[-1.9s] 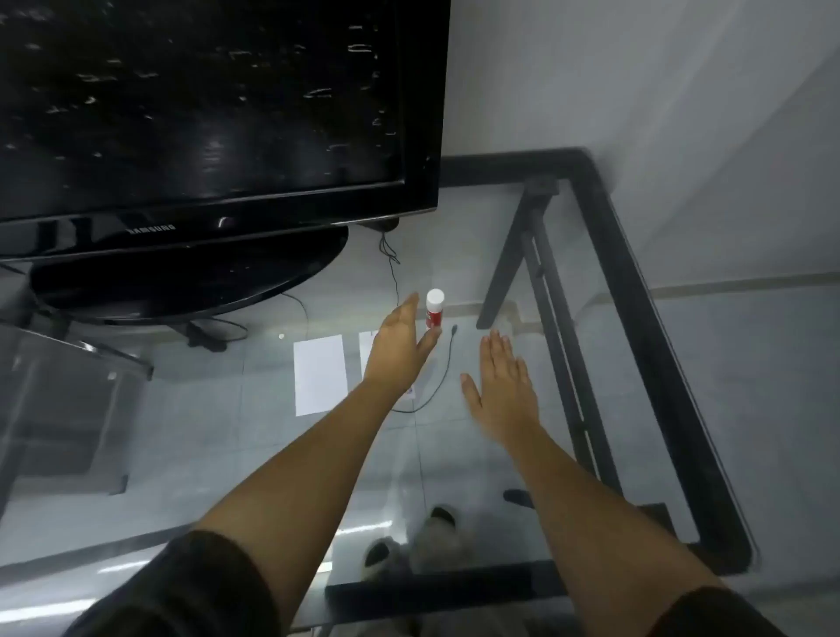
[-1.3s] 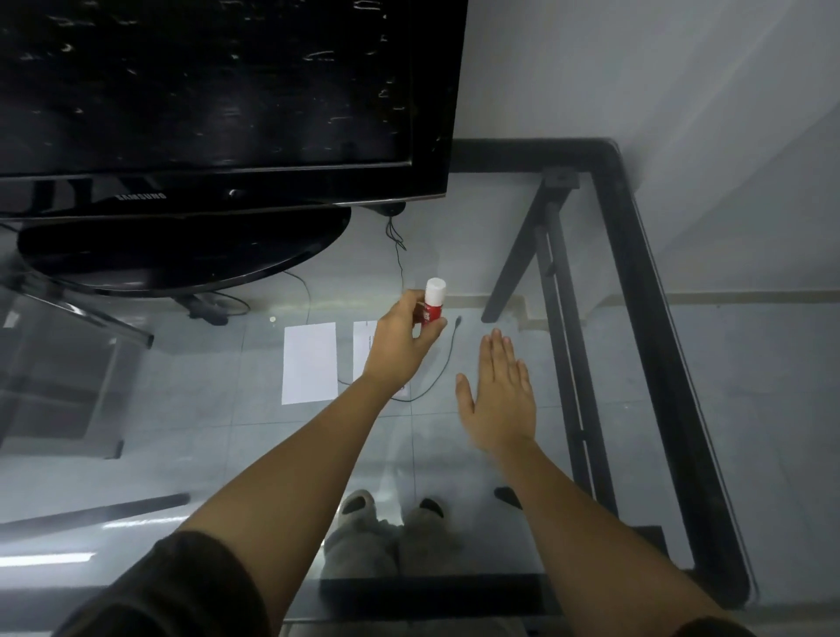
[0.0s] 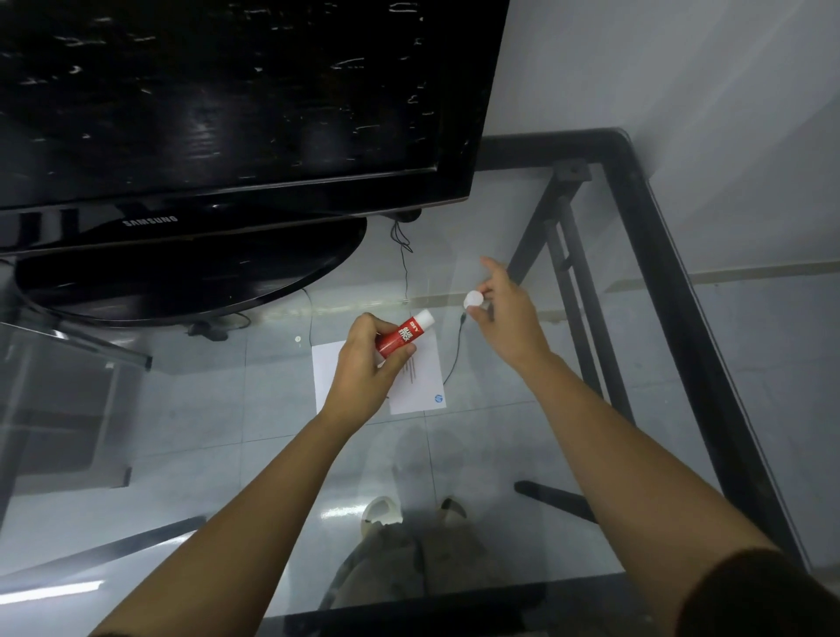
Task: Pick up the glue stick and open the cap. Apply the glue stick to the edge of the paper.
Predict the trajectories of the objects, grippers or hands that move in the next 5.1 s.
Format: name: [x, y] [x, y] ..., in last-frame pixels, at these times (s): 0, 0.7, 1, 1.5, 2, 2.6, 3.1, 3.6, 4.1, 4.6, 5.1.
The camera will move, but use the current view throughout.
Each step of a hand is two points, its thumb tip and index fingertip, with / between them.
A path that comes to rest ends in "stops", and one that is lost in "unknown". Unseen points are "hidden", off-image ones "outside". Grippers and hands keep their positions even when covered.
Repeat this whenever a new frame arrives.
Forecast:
red and white glue stick: [402, 336] [440, 320] [449, 320] [432, 325] [433, 327] [430, 329] [393, 326] [357, 359] [372, 371] [388, 364] [393, 372]
left hand: [410, 343]/[393, 331] [434, 331]/[425, 318] [410, 316]/[427, 336] [410, 346]/[400, 330] [402, 358]/[398, 348] [394, 361]/[392, 348] [372, 340]/[373, 327] [324, 336]/[352, 347] [394, 386]/[384, 369] [403, 379]/[392, 364] [410, 390]/[401, 375]
right hand: [468, 309]/[481, 263] [452, 310]/[440, 316] [458, 306]/[451, 316] [443, 311]/[434, 325] [440, 310]/[430, 331] [435, 310]/[426, 332] [425, 331]/[423, 307] [429, 388]/[432, 343] [426, 393]/[432, 343] stops

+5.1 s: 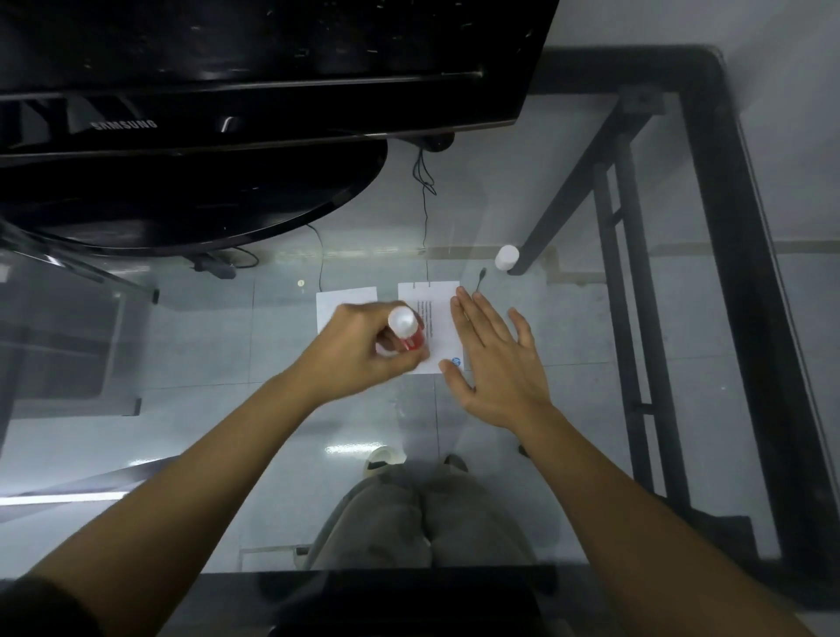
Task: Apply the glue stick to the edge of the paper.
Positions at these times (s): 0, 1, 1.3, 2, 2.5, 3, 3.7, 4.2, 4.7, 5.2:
red and white glue stick: [408, 331] [417, 261] [432, 306] [429, 258] [435, 308] [444, 318] [422, 297] [422, 286] [413, 303] [435, 331]
left hand: [427, 352]/[416, 335] [431, 283]/[413, 268] [443, 323]/[431, 310] [443, 285]/[429, 268] [449, 333]/[437, 311] [455, 343]/[445, 327] [440, 316]/[427, 300] [442, 311]/[426, 296] [431, 325]/[421, 313] [450, 356]/[439, 340]
right hand: [443, 358]/[458, 297] [443, 360]/[459, 297] [443, 357]/[467, 294] [443, 357]/[470, 293] [442, 354]/[478, 291] [440, 352]/[481, 289] [439, 353]/[478, 292] [454, 352]/[453, 299] [458, 359]/[452, 298] [459, 363]/[462, 287]

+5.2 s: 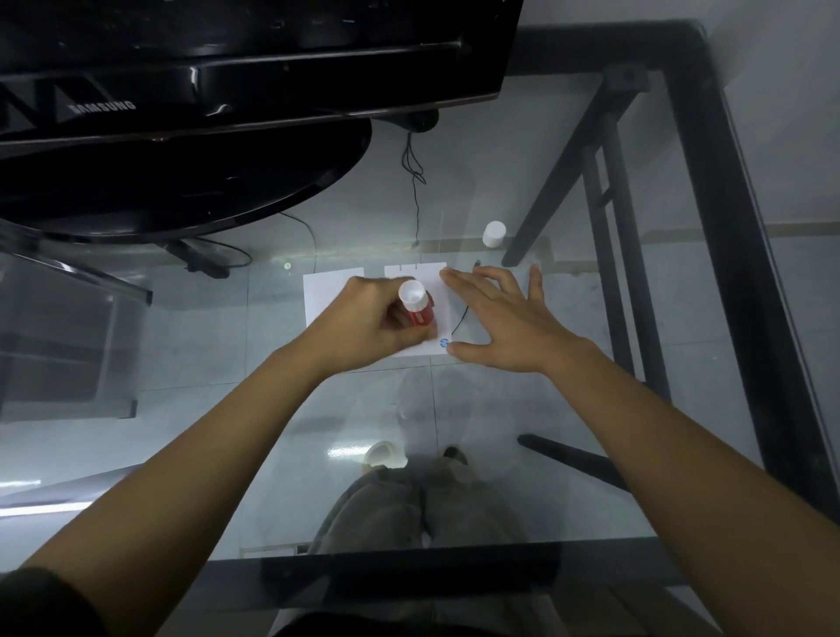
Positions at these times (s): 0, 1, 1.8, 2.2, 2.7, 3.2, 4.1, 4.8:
red and white glue stick: [419, 305] [421, 278] [396, 242] [389, 230] [383, 249] [388, 169] [467, 202] [462, 203]
white paper with printed text and blue logo: [433, 309] [433, 309] [433, 309] [433, 309] [433, 309] [433, 309] [433, 309] [401, 302]
left hand: [434, 330]/[423, 314] [437, 298]/[426, 284] [417, 267]/[403, 256] [405, 253]/[390, 239] [403, 283]/[393, 267] [384, 171]/[384, 171] [453, 224]/[451, 177] [407, 309]/[398, 273]
right hand: [446, 340]/[446, 263] [444, 339]/[466, 257] [442, 344]/[455, 259] [443, 345]/[445, 268] [444, 343]/[445, 268] [444, 344]/[446, 266] [443, 343]/[447, 266] [441, 342]/[458, 257]

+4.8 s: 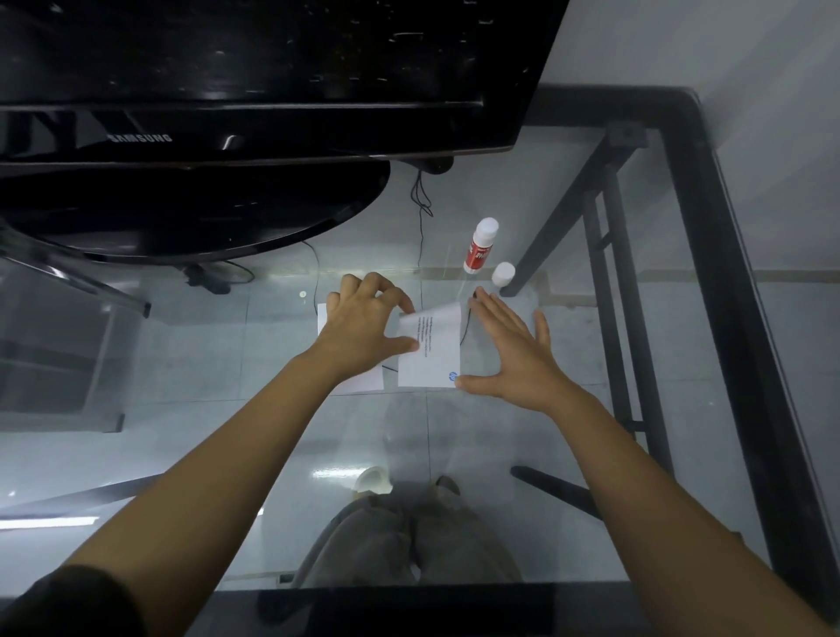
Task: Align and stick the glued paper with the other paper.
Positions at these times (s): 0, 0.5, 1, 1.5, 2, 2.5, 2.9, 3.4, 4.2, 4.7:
white paper with printed text and blue logo: [429, 345] [428, 345] [486, 353] [502, 341] [450, 325] [437, 387] [427, 362] [425, 346] stops
blank white paper: [361, 378] [361, 378] [352, 346] [427, 345] [422, 308] [422, 308] [422, 308] hidden hidden hidden
left hand: [419, 342]/[411, 307] [417, 340]/[407, 296] [324, 362]/[324, 335] [399, 354]/[400, 325] [431, 305]/[436, 326] [397, 330]/[404, 344] [397, 328]/[393, 326] [397, 315]/[391, 317] [394, 316]/[389, 319] [390, 317]/[392, 323]
right hand: [452, 377]/[471, 295] [446, 334]/[454, 328] [507, 342]/[513, 327] [514, 337]/[523, 319] [456, 358]/[464, 337] [462, 334]/[464, 320] [452, 316]/[462, 312] [450, 305]/[454, 307] stops

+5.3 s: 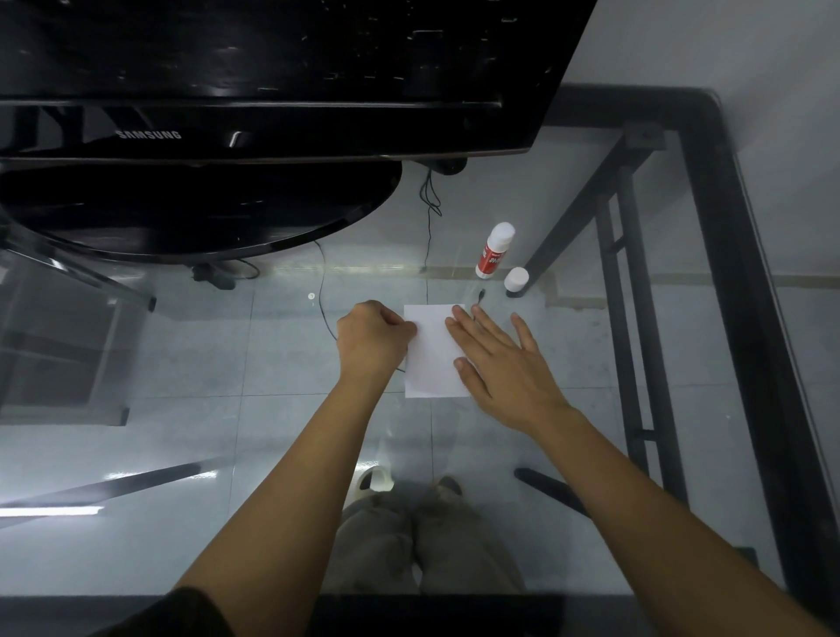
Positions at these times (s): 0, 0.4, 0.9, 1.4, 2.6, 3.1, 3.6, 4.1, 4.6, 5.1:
left hand: [403, 326]/[404, 334] [404, 333]/[403, 350] [410, 400]/[401, 417] [424, 389]/[432, 324] [393, 460]/[427, 397] [424, 362]/[411, 312] stops
right hand: [456, 358]/[452, 314] [453, 373]/[454, 322] [450, 374]/[453, 323] [451, 375]/[454, 323] [448, 374]/[452, 324] [448, 375]/[452, 322] [458, 370]/[464, 318] [419, 425]/[433, 362] [436, 412]/[443, 354] [447, 376]/[456, 322]

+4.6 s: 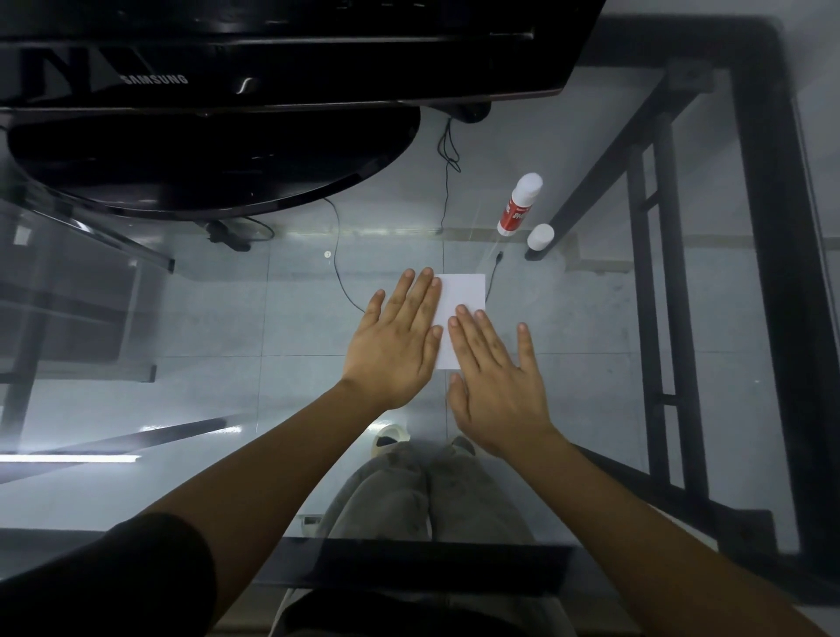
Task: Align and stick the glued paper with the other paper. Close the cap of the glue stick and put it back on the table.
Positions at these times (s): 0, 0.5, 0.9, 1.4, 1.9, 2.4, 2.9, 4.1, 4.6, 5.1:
red and white glue stick: [518, 206] [518, 206] [518, 206] [518, 206] [518, 206] [519, 203] [506, 207] outside hidden hidden
left hand: [440, 324]/[430, 275] [442, 325]/[431, 275] [440, 324]/[429, 274] [438, 323]/[427, 275] [424, 293]/[402, 243] [528, 222]/[512, 189] [486, 224]/[482, 221] [490, 12]/[492, 118] unknown
right hand: [455, 372]/[463, 315] [467, 336]/[477, 281] [455, 327]/[463, 271] [469, 320]/[491, 267] [528, 318]/[556, 273] [530, 323]/[557, 280] [545, 279]/[539, 262] unknown

